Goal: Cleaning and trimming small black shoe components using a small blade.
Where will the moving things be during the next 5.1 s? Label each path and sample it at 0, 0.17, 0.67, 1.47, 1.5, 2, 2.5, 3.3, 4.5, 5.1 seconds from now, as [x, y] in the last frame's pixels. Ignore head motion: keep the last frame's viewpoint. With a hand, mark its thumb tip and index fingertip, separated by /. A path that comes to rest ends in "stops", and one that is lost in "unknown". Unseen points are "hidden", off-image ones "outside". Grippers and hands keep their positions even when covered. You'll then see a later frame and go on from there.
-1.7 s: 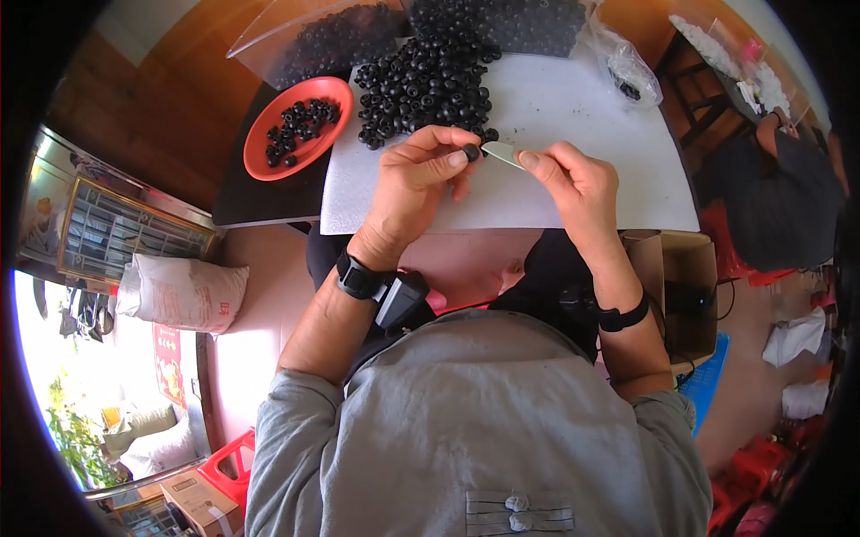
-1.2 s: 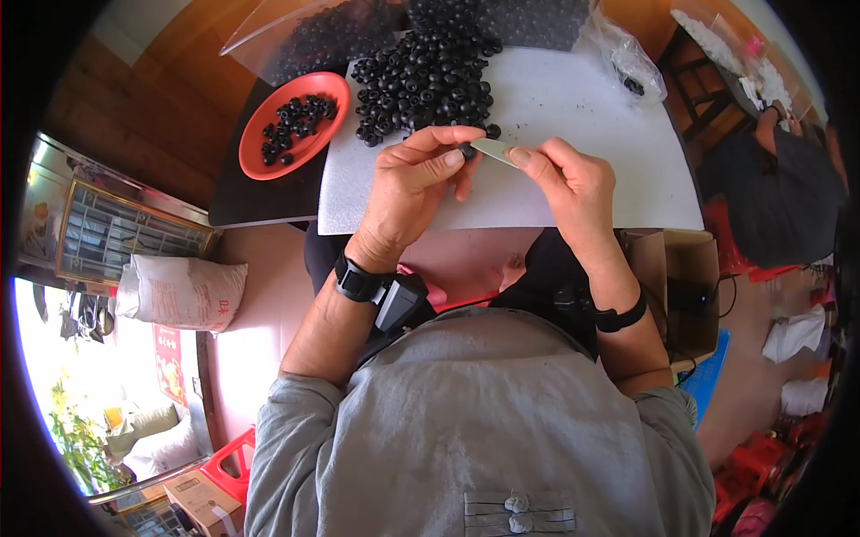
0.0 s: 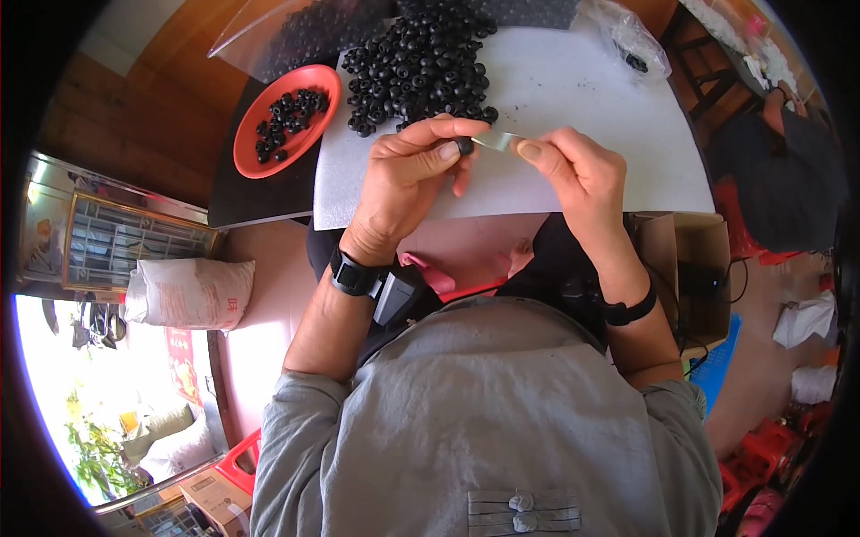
small knife with yellow-green handle: [513, 144] [503, 146] [495, 151] [505, 151] [507, 151] [504, 156] [501, 155] [500, 162] [499, 163] [507, 155]
left hand: [458, 146]/[481, 129] [459, 148]/[483, 124] [459, 145]/[481, 126] [363, 116]/[349, 104] [384, 117]/[368, 106] [410, 132]/[406, 121] [425, 287]/[426, 280] [429, 314]/[422, 307] [415, 304]/[415, 300] [413, 216]/[412, 206]

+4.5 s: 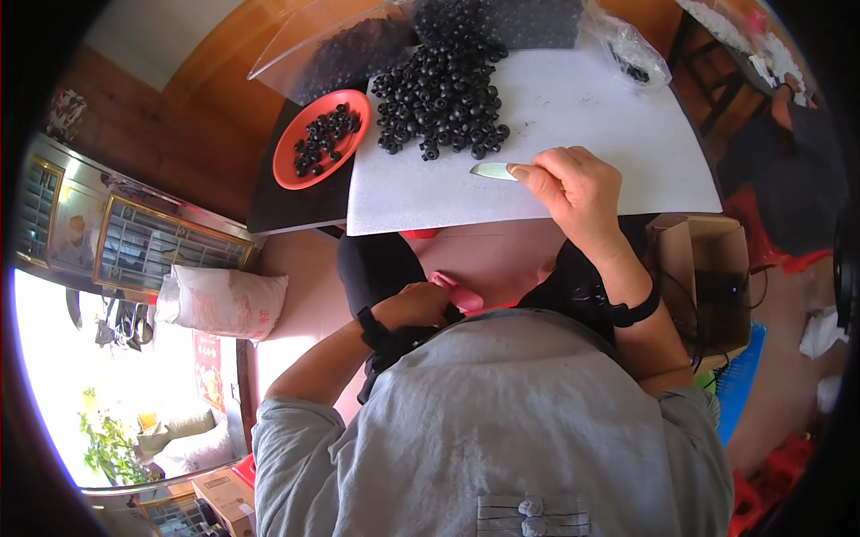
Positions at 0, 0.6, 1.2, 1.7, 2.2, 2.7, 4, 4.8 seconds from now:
small knife with yellow-green handle: [507, 172] [512, 164] [508, 164] [507, 167] [507, 167] [507, 169] [615, 158] [615, 158]
left hand: [441, 316]/[441, 313] [435, 224]/[434, 215] [438, 152]/[426, 139] [436, 147]/[426, 142] [434, 158]/[430, 147] [453, 166]/[454, 157] [400, 164]/[407, 153] [356, 127]/[366, 120]
right hand: [518, 166]/[537, 173] [525, 160]/[541, 170] [521, 161]/[542, 171] [520, 162]/[543, 172] [519, 163]/[544, 173] [520, 164]/[545, 174] [421, 228]/[418, 206] [280, 512]/[268, 486]

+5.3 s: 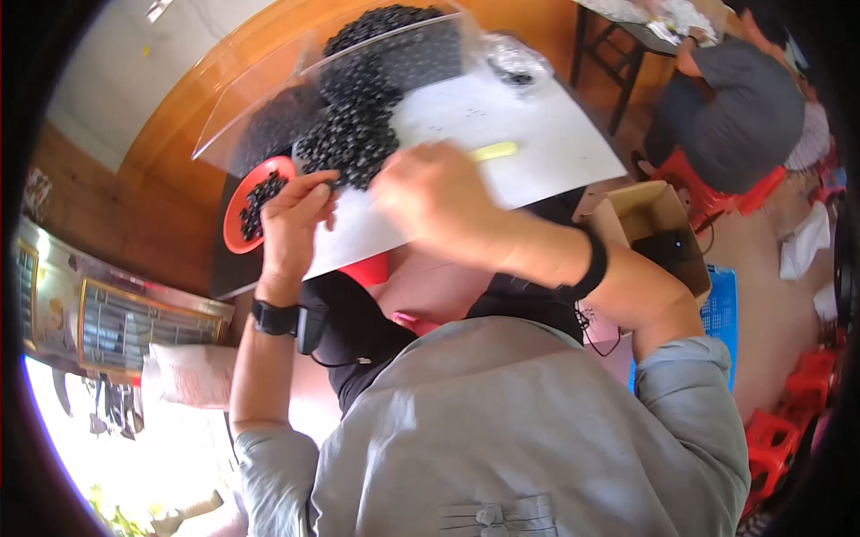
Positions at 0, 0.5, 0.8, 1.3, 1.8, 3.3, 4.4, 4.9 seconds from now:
small knife with yellow-green handle: [481, 154] [455, 162] [430, 167] [404, 188] [403, 189] [419, 183] [447, 175] [421, 179]
left hand: [320, 187]/[331, 175] [373, 187]/[385, 173] [377, 196]/[391, 181] [378, 200]/[393, 178] [381, 201]/[393, 180] [312, 207]/[315, 185] [394, 206]/[394, 192] [392, 205]/[399, 192]
right hand: [379, 222]/[378, 218] [464, 161]/[461, 156] [439, 163]/[449, 163] [413, 186]/[441, 191] [412, 188]/[443, 192] [429, 183]/[451, 182] [458, 174]/[473, 173] [432, 177]/[449, 181]

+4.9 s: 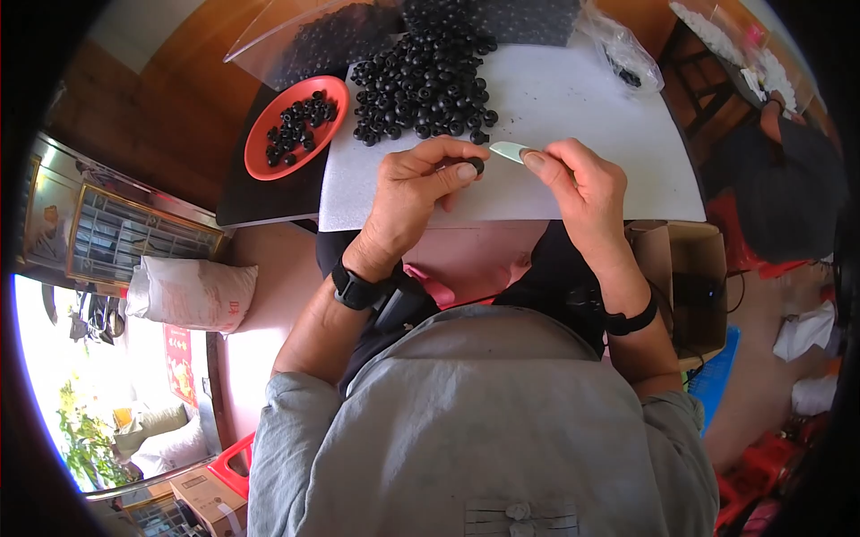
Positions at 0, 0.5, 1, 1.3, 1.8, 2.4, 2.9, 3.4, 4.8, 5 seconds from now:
small knife with yellow-green handle: [523, 154] [510, 161] [508, 163] [505, 165] [507, 166] [507, 174] [500, 181] [499, 184] [555, 146] [555, 157]
left hand: [471, 169]/[480, 156] [470, 168]/[488, 144] [471, 169]/[491, 146] [468, 169]/[489, 148] [470, 172]/[489, 151] [479, 177]/[498, 157] [283, 121]/[286, 101] [373, 515]/[495, 536] [464, 169]/[469, 159] [445, 166]/[449, 155]
right hand: [529, 153]/[545, 164] [518, 157]/[534, 169] [514, 160]/[533, 171] [511, 163]/[531, 171] [514, 167]/[534, 174] [515, 172]/[535, 179] [506, 181]/[528, 184] [504, 186]/[529, 186] [563, 153]/[574, 155] [565, 164]/[570, 163]

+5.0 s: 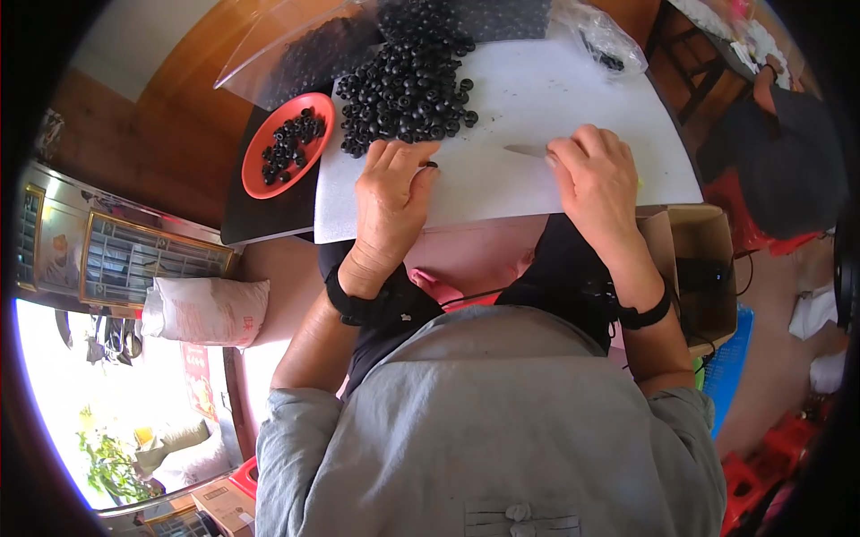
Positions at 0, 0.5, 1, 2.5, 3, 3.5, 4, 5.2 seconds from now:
small knife with yellow-green handle: [542, 153] [516, 181] [503, 148] [487, 170] [487, 165] [506, 161] [542, 138] [534, 144]
small black ring-shaped component: [430, 165] [424, 164] [439, 168] [447, 173] [449, 172] [417, 162] hidden hidden
left hand: [432, 173]/[435, 161] [418, 171]/[418, 156] [441, 177]/[442, 156] [445, 172]/[466, 153] [444, 177]/[464, 150] [407, 171]/[420, 143] [411, 103]/[416, 91] [430, 166]/[441, 152]
right hand: [553, 159]/[558, 157] [510, 192]/[498, 187] [509, 154]/[514, 144] [493, 172]/[519, 180] [495, 165]/[518, 175] [514, 163]/[528, 169] [548, 142]/[568, 157] [535, 146]/[555, 159]

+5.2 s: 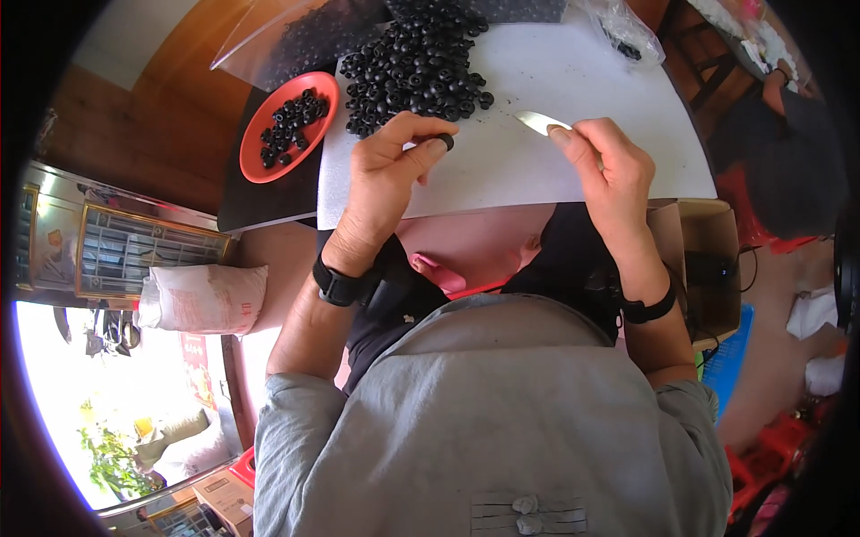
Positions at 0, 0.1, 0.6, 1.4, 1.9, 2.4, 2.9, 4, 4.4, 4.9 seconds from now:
small knife with yellow-green handle: [551, 128] [528, 132] [508, 145] stops
small black ring-shaped component: [445, 141] [442, 141] [459, 150] [466, 152] [464, 151] [461, 149] [462, 151] [458, 147] [462, 150] [465, 149]
left hand: [440, 147]/[452, 133] [437, 144]/[453, 131] [456, 155]/[474, 130] [463, 156]/[484, 129] [459, 155]/[479, 131] [456, 153]/[476, 133] [455, 155]/[475, 134] [455, 152]/[468, 128] [456, 153]/[472, 128] [461, 151]/[478, 129]
right hand: [553, 130]/[573, 145] [536, 132]/[556, 145] [513, 144]/[536, 156] [510, 147]/[537, 160] [511, 145]/[537, 161] [509, 149]/[536, 161] [511, 148]/[538, 161] [509, 149]/[538, 162] [509, 149]/[538, 163] [516, 145]/[537, 158]

